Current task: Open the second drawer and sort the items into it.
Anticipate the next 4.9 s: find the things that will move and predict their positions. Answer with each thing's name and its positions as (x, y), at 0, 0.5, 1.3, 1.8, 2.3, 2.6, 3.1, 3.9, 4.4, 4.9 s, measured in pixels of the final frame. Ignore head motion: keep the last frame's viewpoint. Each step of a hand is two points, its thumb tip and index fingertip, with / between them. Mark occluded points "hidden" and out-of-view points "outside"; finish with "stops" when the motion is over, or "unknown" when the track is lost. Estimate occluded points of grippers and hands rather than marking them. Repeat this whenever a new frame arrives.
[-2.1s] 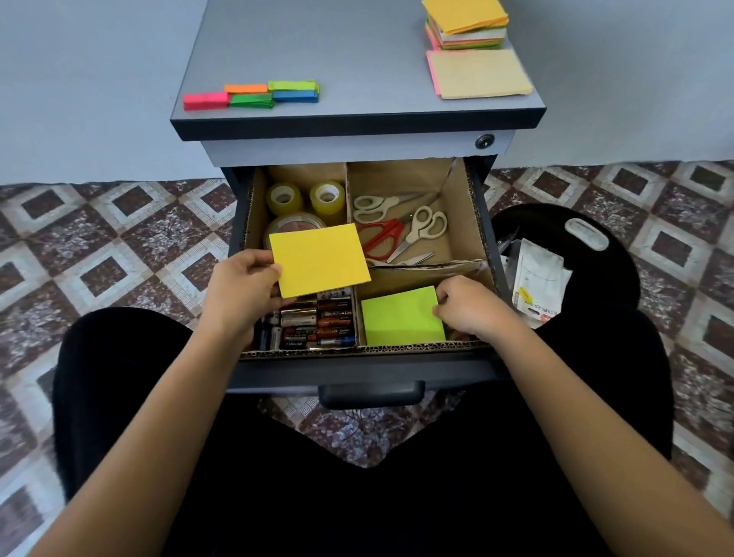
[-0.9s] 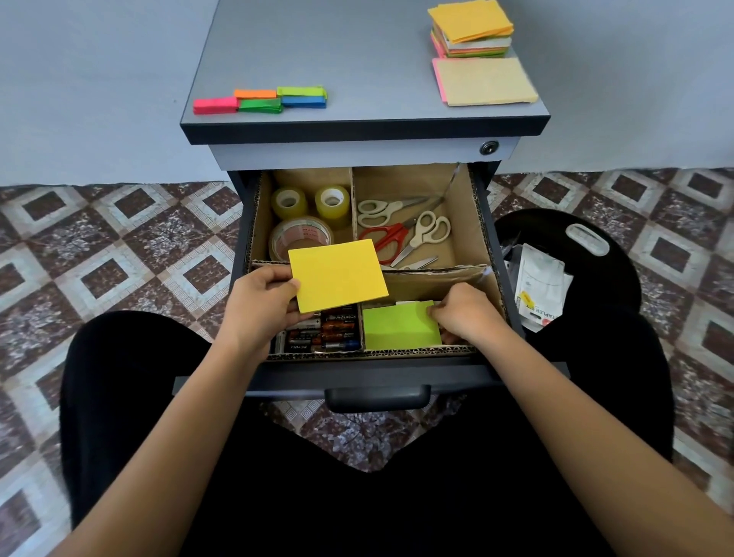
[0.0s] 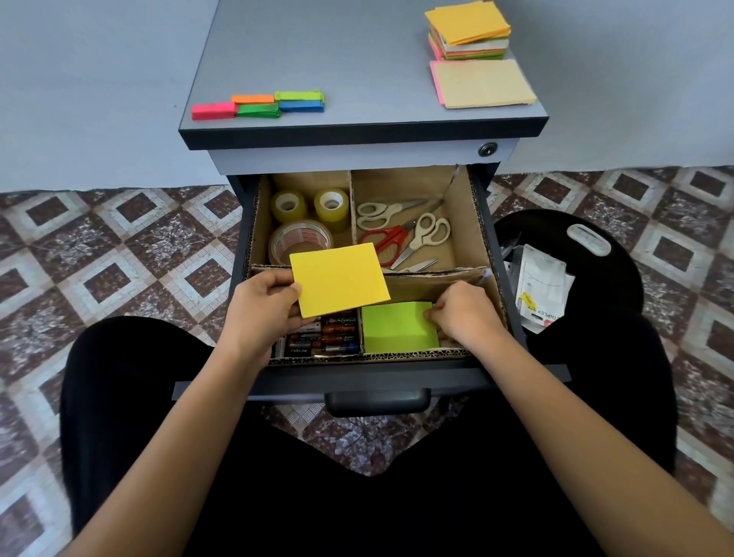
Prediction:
yellow rectangular sticky note pad: (339, 279) (411, 290) (454, 319) (448, 324) (448, 323) (461, 319) stops
beige rectangular sticky note pad: (484, 84) (484, 84) (484, 84) (484, 84) (484, 84) (484, 84) (484, 84) (486, 84) (486, 122) (421, 306)
pink rectangular sticky note pad: (436, 83) (436, 83) (436, 83) (436, 83) (436, 83) (436, 83) (436, 83) (433, 104) (430, 119) (378, 273)
left hand: (297, 283)/(306, 277) (355, 292)/(367, 290) (407, 325)/(411, 329) (400, 320)/(399, 316) (397, 322)/(399, 315) (415, 297)/(420, 293) (441, 139)/(452, 132) (437, 78)/(445, 74) (431, 125)/(442, 118) (345, 276)/(355, 269)
right hand: (428, 312)/(435, 316) (492, 264)/(492, 248) (497, 267)/(503, 246) (498, 267)/(503, 247) (499, 267)/(504, 247) (500, 260)/(505, 243) (528, 125)/(525, 114) (511, 84)/(523, 102) (515, 116)/(517, 115) (458, 289)/(452, 280)

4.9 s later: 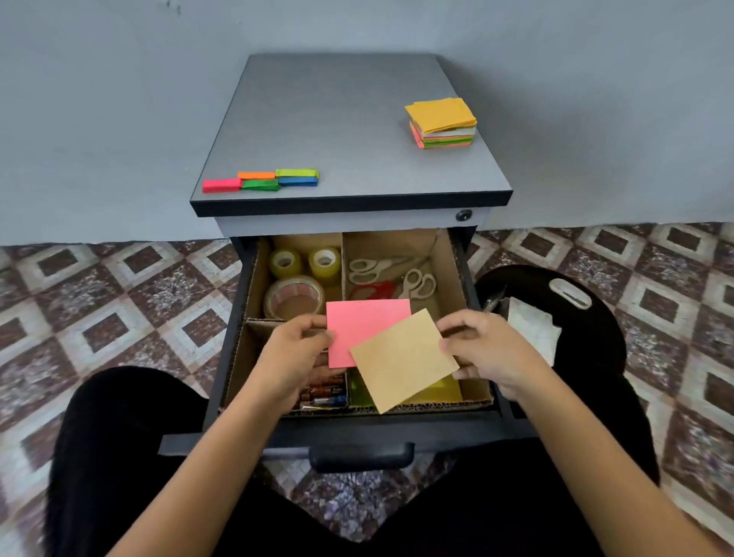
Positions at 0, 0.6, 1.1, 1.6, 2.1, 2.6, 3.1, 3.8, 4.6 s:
beige rectangular sticky note pad: (404, 359) (413, 367) (390, 380) (388, 381) (373, 385) stops
pink rectangular sticky note pad: (365, 327) (326, 332) (324, 332) (328, 335) (391, 354) (435, 368) (427, 377) stops
left hand: (333, 331)/(342, 324) (286, 335)/(295, 327) (285, 337)/(294, 330) (290, 339)/(299, 330) (349, 351)/(361, 349) (399, 362)/(412, 361) (385, 372)/(388, 369) (383, 373)/(386, 360) (414, 321)/(421, 304)
right hand: (439, 343)/(432, 334) (456, 360)/(448, 361) (419, 374)/(426, 376) (418, 370)/(423, 383) (486, 319)/(481, 304) (468, 326)/(474, 301) (468, 328)/(474, 302) (470, 328)/(474, 302) (472, 290)/(468, 270)

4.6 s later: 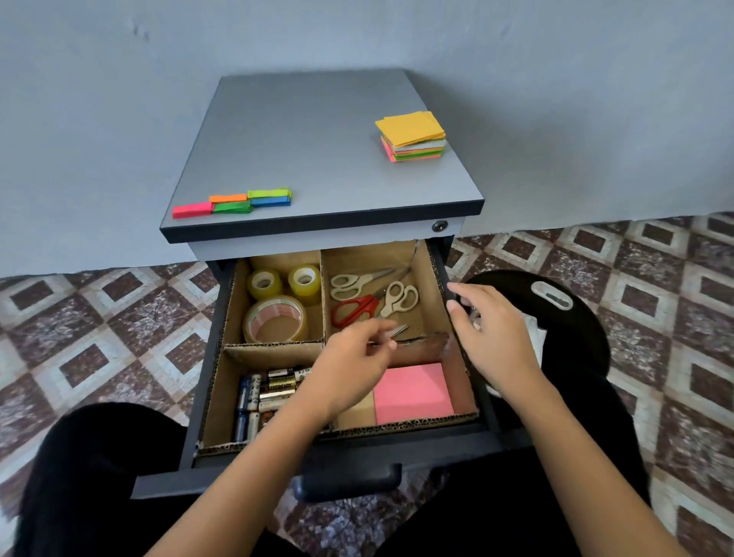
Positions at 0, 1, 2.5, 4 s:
orange square sticky note pad: (411, 127) (408, 122) (412, 108) (388, 353)
left hand: (394, 335)/(401, 318) (387, 141)/(387, 143) (396, 133)/(394, 131) (320, 365)/(318, 335)
right hand: (450, 300)/(446, 280) (432, 118)/(444, 142) (429, 108)/(438, 115) (416, 351)/(414, 351)

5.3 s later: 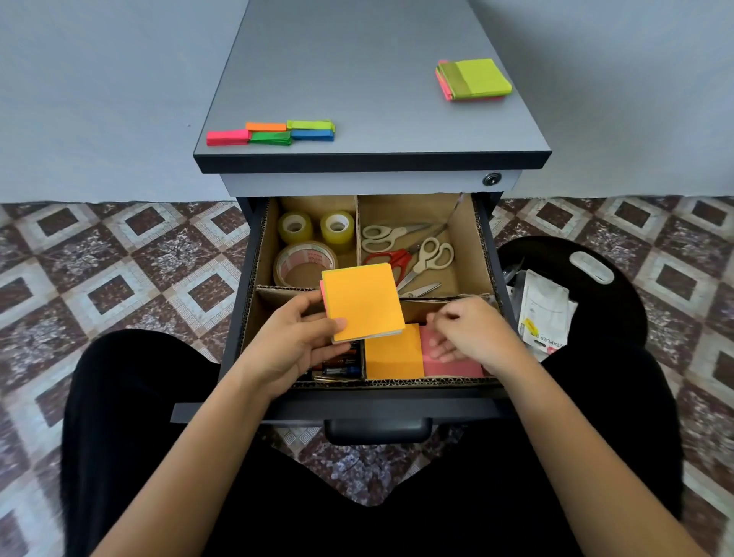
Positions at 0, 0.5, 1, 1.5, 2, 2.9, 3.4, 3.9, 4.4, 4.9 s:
orange square sticky note pad: (362, 301) (429, 318) (497, 299) (506, 283) (503, 287) (502, 299) (450, 317) (417, 319) (418, 350) (395, 357)
pink square sticky note pad: (323, 293) (384, 313) (437, 334) (469, 351) (468, 354) (475, 368) stops
white square sticky note pad: (373, 334) (412, 351) (443, 304) (445, 286) (442, 290) (434, 299) (387, 324) (363, 319) (334, 319) (345, 332)
yellow square sticky note pad: hidden (385, 310) hidden hidden hidden hidden (395, 311) (373, 307) (350, 287) (366, 300)
left hand: (345, 320)/(345, 292) (385, 312)/(398, 303) (393, 329)/(403, 323) (429, 347)/(434, 347) (417, 353)/(419, 342) (429, 308)/(446, 317) (399, 316)/(405, 311) (374, 316)/(383, 311) (323, 297)/(330, 291) (339, 309)/(346, 301)
right hand: (429, 314)/(426, 334) (434, 312)/(428, 312) (497, 294)/(493, 292) (505, 279)/(498, 276) (499, 284)/(497, 283) (492, 295)/(485, 292) (452, 308)/(439, 310) (440, 312)/(437, 314) (442, 341)/(443, 339) (419, 350)/(425, 348)

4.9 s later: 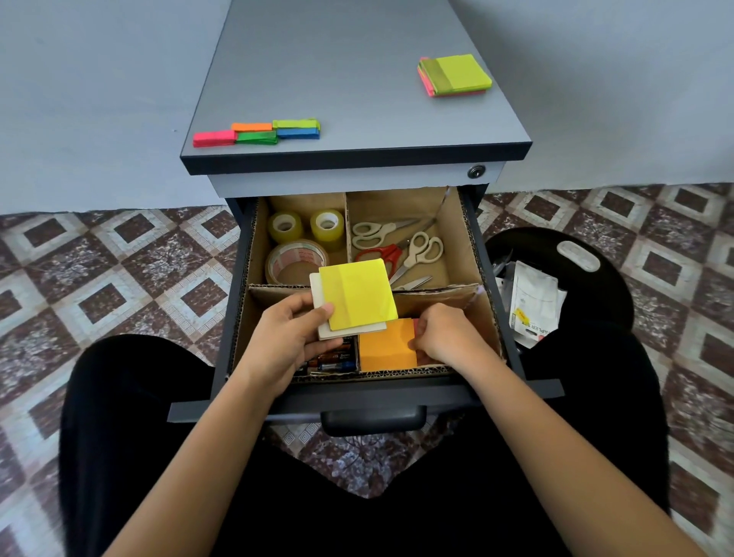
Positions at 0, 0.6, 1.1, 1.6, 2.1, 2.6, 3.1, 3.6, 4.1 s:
white square sticky note pad: (338, 326) (366, 316) (432, 336) (439, 344) stops
yellow square sticky note pad: (358, 294) (404, 305) (470, 287) (464, 291) (463, 291) (448, 302) (397, 337) (388, 345) (386, 346)
left hand: (331, 304)/(338, 295) (378, 309)/(382, 306) (422, 332)/(423, 331) (418, 346)/(417, 346) (414, 344)/(413, 354) (403, 295)/(407, 298) (271, 283)/(245, 255) stops
right hand: (412, 343)/(418, 340) (425, 299)/(417, 306) (497, 283)/(493, 284) (494, 287)/(487, 288) (493, 288)/(486, 289) (472, 297)/(471, 295) (415, 328)/(417, 328) (404, 336)/(417, 333) (401, 341)/(416, 345)

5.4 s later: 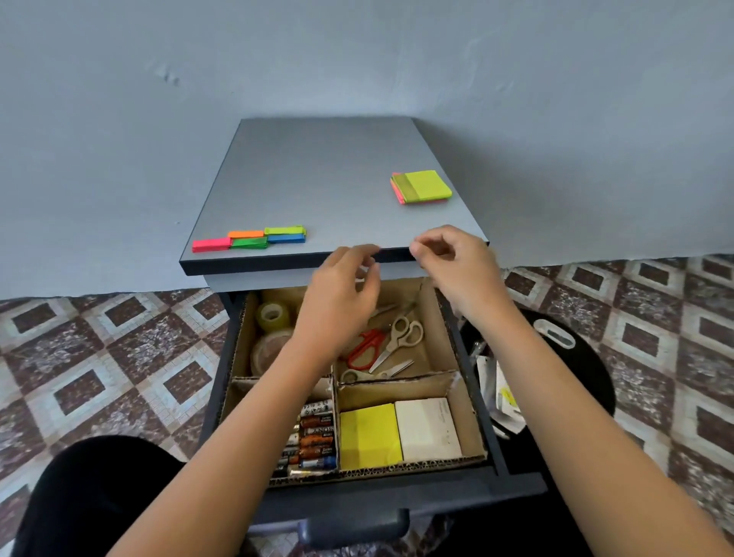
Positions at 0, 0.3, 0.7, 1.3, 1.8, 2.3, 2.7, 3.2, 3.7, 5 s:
pink square sticky note pad: (397, 192) (397, 192) (403, 194) (412, 197) (397, 199) (382, 363) (374, 430) (385, 415) (416, 427) (430, 444)
bunch of yellow, pink and green sticky note pads: (421, 186) (421, 186) (418, 187) (415, 184) (427, 186) (418, 339) (416, 399) (436, 398) (460, 377) (424, 388)
left hand: (376, 264)/(378, 241) (394, 199)/(396, 185) (402, 189)/(392, 200) (384, 186)/(391, 178) (397, 192)/(406, 186) (384, 344)/(388, 332) (372, 398)/(381, 392) (377, 410)/(381, 408) (394, 421)/(399, 420) (384, 371)/(405, 380)
right hand: (413, 242)/(410, 242) (432, 190)/(438, 185) (436, 184)/(447, 191) (423, 183)/(432, 181) (442, 188)/(445, 179) (428, 330)/(420, 318) (428, 389)/(418, 380) (449, 390)/(439, 380) (476, 372)/(472, 364) (441, 382)/(435, 367)

